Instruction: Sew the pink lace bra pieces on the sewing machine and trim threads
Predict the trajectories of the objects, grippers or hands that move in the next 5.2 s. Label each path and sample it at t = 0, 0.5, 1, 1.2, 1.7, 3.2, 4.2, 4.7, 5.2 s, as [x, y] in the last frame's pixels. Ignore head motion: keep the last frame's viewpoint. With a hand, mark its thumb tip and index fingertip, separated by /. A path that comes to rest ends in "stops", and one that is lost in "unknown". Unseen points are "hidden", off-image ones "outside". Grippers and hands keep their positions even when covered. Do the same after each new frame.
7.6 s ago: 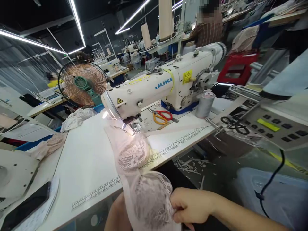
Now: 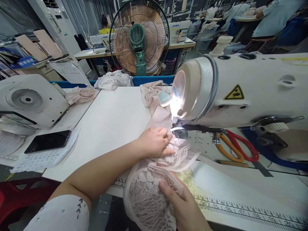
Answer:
pink lace bra piece: [160, 164] [152, 160] [153, 165] [152, 165] [149, 156] [148, 145] [158, 147] [160, 148] [157, 146]
left hand: [174, 154]/[170, 136] [161, 154]/[172, 157] unknown
right hand: [163, 177]/[157, 163] [188, 183]/[176, 171] [189, 182]/[184, 169] [185, 176]/[182, 165] [178, 161]/[175, 151] [186, 165]/[181, 160] [180, 162]/[174, 152] [181, 156]/[174, 147] [180, 156]/[175, 148]

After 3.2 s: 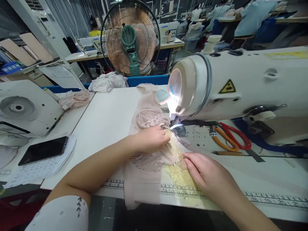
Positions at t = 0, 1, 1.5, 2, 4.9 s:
pink lace bra piece: [148, 144] [158, 146] [160, 147] [157, 145] [159, 116]
left hand: [162, 146]/[163, 145] [160, 143]/[167, 135] [165, 141]/[168, 133] [164, 133]/[164, 129] [175, 177]/[174, 162]
right hand: [187, 160]/[181, 156] [181, 158]/[174, 149] [181, 152]/[174, 144] [181, 152]/[175, 145] unknown

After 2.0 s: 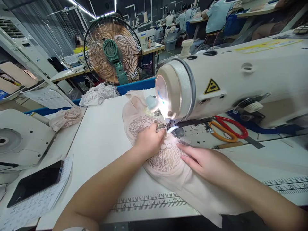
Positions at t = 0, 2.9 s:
pink lace bra piece: [159, 151] [155, 121]
left hand: [163, 137]/[162, 133] [184, 184]/[179, 167]

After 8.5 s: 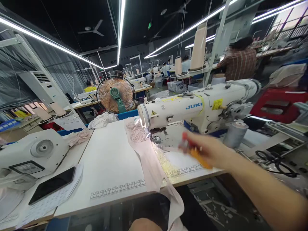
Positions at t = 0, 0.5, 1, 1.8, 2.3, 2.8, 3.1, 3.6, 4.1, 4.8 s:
red and orange scissors: hidden hidden outside outside outside [158, 223] [164, 211] [158, 207] [155, 186] [156, 199]

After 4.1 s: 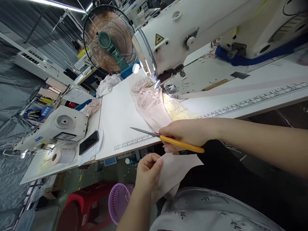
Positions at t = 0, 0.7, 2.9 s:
pink lace bra piece: [171, 172] [162, 178] [166, 179]
red and orange scissors: [165, 138] [167, 147] [188, 171]
left hand: [161, 160]/[158, 166] [155, 165]/[153, 170] [156, 159]/[161, 166]
right hand: [167, 152]/[172, 145] [169, 154]/[171, 151] [187, 187]/[199, 183]

